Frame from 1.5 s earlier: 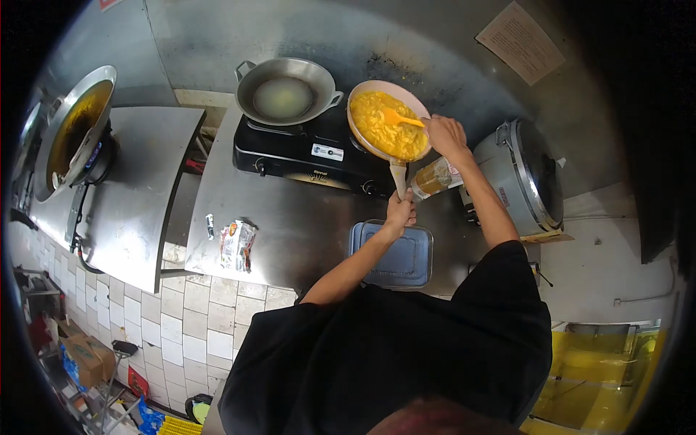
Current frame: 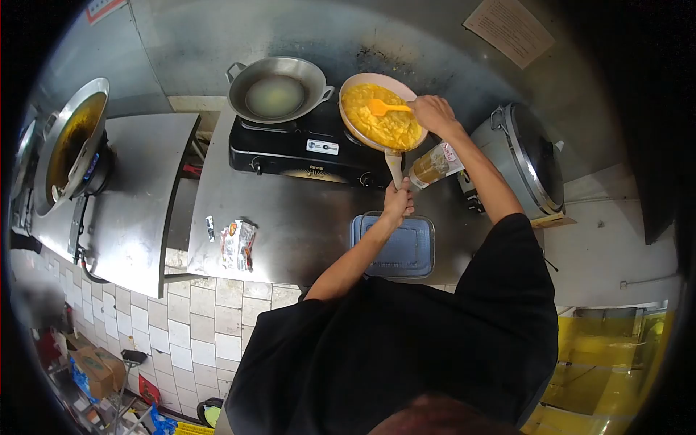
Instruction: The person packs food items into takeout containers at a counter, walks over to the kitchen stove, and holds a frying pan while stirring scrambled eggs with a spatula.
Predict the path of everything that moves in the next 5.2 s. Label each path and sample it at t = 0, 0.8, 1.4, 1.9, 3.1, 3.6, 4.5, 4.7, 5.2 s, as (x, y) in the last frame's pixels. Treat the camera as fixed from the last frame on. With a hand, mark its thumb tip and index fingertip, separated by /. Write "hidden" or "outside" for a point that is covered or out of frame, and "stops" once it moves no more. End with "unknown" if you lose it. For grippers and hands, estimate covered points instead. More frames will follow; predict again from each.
orange spatula: (394, 108) (387, 119) (389, 124) (387, 117) (427, 134) (426, 116) (406, 104) (408, 102) (416, 98)
right hand: (417, 116)/(412, 113) (411, 125)/(410, 124) (414, 121)/(410, 118) (407, 120)/(406, 118) (440, 133)/(438, 131) (437, 128)/(436, 125) (425, 117)/(422, 114) (425, 111)/(422, 108) (430, 104)/(428, 103)

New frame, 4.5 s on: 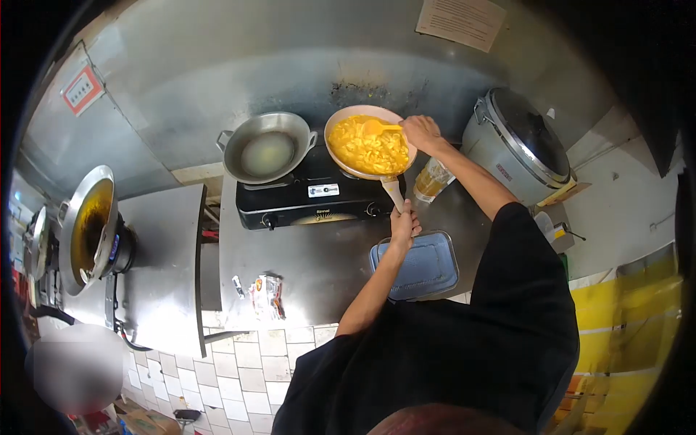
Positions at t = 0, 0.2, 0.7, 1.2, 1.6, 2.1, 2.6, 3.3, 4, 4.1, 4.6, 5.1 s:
orange spatula: (387, 127) (389, 125) (395, 119) (390, 114) (380, 117) (370, 106) (364, 101) (356, 104) (346, 103) (340, 110) (336, 119) (357, 127)
right hand: (408, 135)/(406, 132) (407, 128)/(403, 126) (410, 120)/(408, 119) (404, 112)/(401, 111) (394, 109)/(390, 108) (384, 102)/(380, 101) (375, 88)/(372, 89) (367, 90)/(368, 88) (358, 90)/(358, 88) (352, 99)/(354, 95) (354, 107)/(355, 106) (361, 107)/(364, 105)

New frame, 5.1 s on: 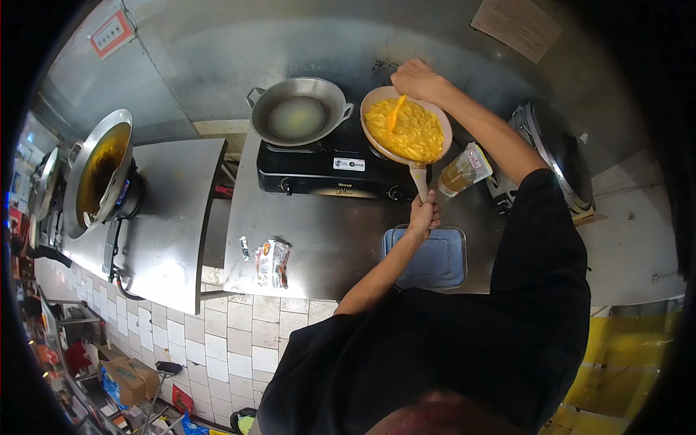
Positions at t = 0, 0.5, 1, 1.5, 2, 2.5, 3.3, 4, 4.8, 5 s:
orange spatula: (398, 108) (399, 113) (414, 119) (430, 125) (422, 115) (432, 120) (427, 116) (434, 112) (428, 111) (428, 119)
right hand: (405, 88)/(409, 87) (408, 104)/(411, 103) (414, 131)/(415, 130) (451, 121)/(447, 117) (443, 115)/(441, 114) (441, 116)/(442, 116) (444, 106)/(445, 106) (446, 109)/(447, 109) (443, 113)/(439, 107) (454, 114)/(447, 110)

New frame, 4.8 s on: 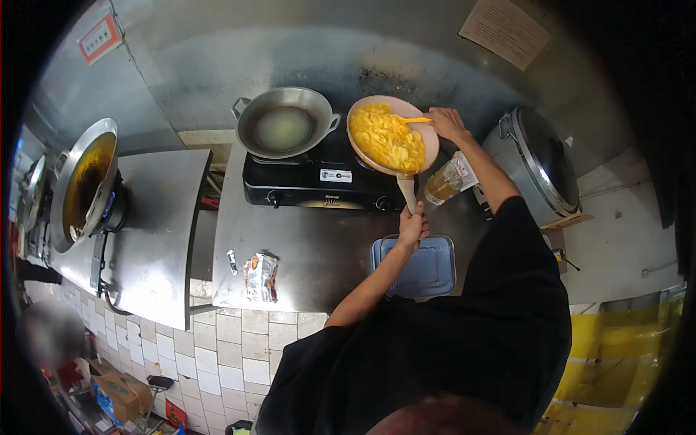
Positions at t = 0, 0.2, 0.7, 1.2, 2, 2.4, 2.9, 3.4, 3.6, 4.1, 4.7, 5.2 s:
orange spatula: (415, 121) (415, 130) (405, 108) (408, 120) (388, 110) (415, 107) (371, 106) (410, 121) (415, 124) (381, 137) (427, 159) (409, 137)
right hand: (430, 122)/(426, 117) (441, 124)/(434, 120) (424, 105)/(419, 103) (432, 108)/(421, 107) (406, 102)/(393, 103) (434, 93)/(423, 94) (387, 94)/(382, 93) (422, 106)/(415, 110) (434, 112)/(427, 112) (400, 147)/(401, 145) (448, 155)/(442, 151) (433, 146)/(430, 144)

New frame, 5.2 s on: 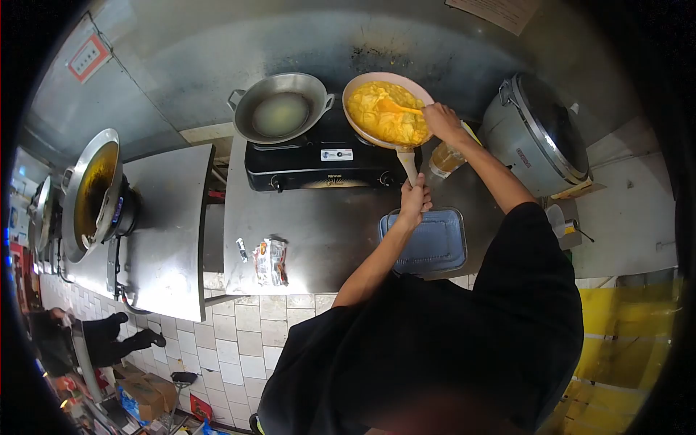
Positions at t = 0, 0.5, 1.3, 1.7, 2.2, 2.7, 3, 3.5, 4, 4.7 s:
orange spatula: (406, 110) (427, 113) (412, 115) (436, 126) (415, 98) (427, 119) (423, 104) (427, 97) (438, 117) (420, 100)
right hand: (431, 116)/(427, 115) (451, 110)/(446, 106) (429, 118)/(429, 115) (450, 108)/(448, 106) (435, 98)/(433, 96) (446, 103)/(444, 102) (433, 97)/(433, 94) (449, 94)/(444, 90) (451, 99)/(450, 95) (438, 97)/(433, 93)

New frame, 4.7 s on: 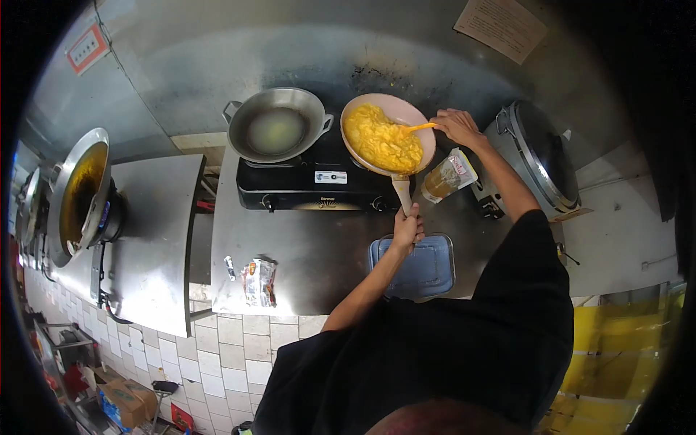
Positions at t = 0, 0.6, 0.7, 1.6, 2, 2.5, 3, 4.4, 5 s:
orange spatula: (420, 127) (403, 101) (394, 100) (397, 97) (369, 115) (420, 126) (394, 147) (415, 134) (430, 152)
right hand: (438, 126)/(433, 121) (421, 98)/(414, 94) (410, 97)/(403, 94) (421, 90)/(410, 87) (381, 102)/(373, 108) (439, 111)/(431, 114) (403, 155)/(401, 146) (432, 141)/(430, 138) (442, 143)/(437, 139)

